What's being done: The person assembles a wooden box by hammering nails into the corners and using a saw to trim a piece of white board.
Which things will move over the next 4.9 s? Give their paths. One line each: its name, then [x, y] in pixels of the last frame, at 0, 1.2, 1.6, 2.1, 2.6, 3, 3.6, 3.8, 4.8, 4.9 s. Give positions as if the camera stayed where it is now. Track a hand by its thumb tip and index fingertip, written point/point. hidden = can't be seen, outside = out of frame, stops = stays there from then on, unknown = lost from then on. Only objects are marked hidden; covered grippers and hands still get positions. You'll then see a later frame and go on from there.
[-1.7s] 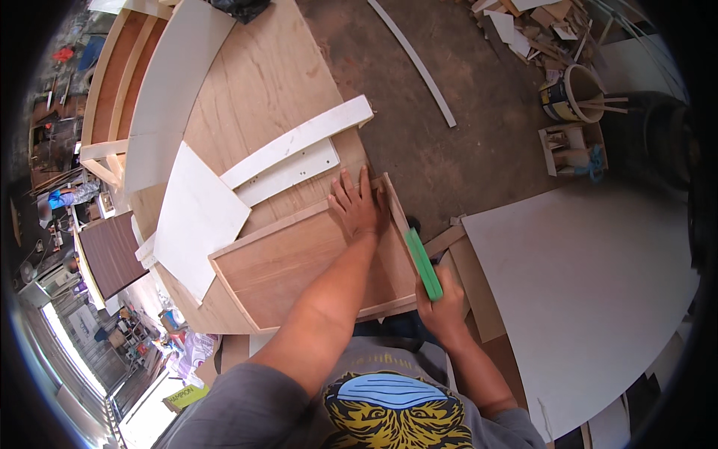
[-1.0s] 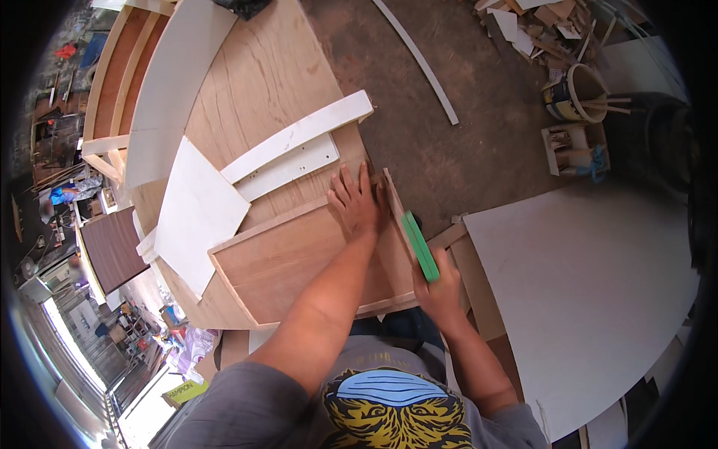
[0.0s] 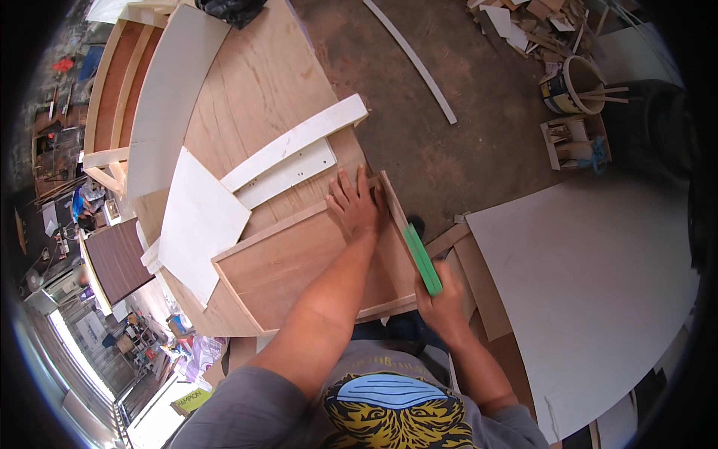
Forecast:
hand saw with green handle: [416, 246] [409, 238] [412, 249] [414, 251] [404, 227] [413, 250] [412, 252] [408, 234] [408, 248] [414, 265]
right hand: [416, 276]/[423, 267] [411, 271]/[420, 265] [412, 273]/[420, 269] [412, 274]/[421, 266] [410, 264]/[417, 259] [413, 280]/[423, 273] [411, 280]/[421, 270] [410, 275]/[420, 264] [409, 284]/[419, 273] [411, 294]/[422, 283]

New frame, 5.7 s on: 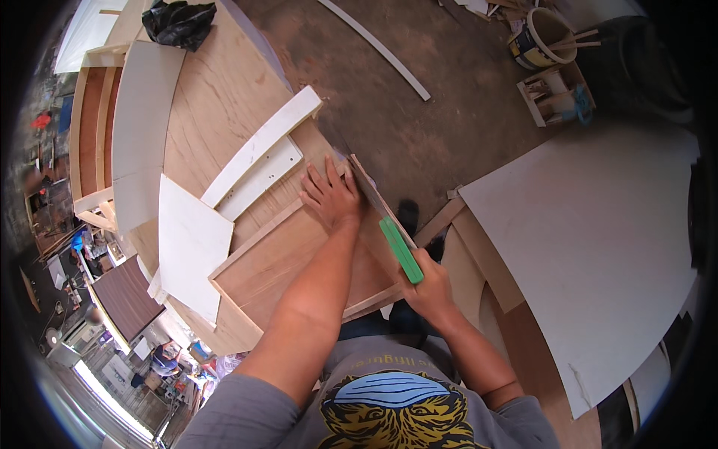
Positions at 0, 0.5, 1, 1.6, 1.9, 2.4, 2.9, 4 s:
hand saw with green handle: [393, 235] [385, 224] [397, 245] [395, 240] [394, 234] [396, 247] [391, 233] [402, 256]
right hand: [399, 274]/[408, 262] [395, 267]/[404, 256] [398, 273]/[407, 260] [399, 271]/[409, 260] [400, 269]/[411, 257] [400, 274]/[409, 266] [400, 274]/[411, 264] [407, 296]/[416, 285]

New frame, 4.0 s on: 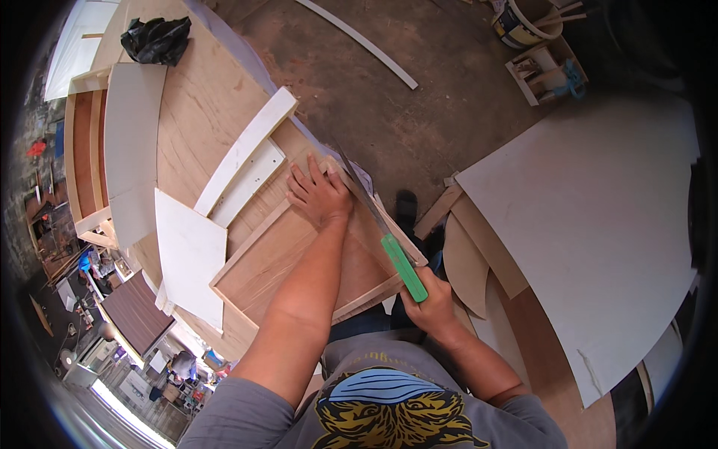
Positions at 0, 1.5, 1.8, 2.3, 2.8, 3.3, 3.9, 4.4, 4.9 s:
hand saw with green handle: [393, 247] [383, 220] [382, 226] [378, 219] [383, 231] [386, 238] [388, 241] [385, 237] [375, 223]
right hand: [400, 287]/[409, 276] [397, 261]/[404, 252] [396, 263]/[403, 252] [392, 263]/[399, 252] [393, 266]/[402, 256] [390, 268]/[400, 260] [393, 270]/[401, 258] [392, 271]/[402, 261] [389, 264]/[398, 255]

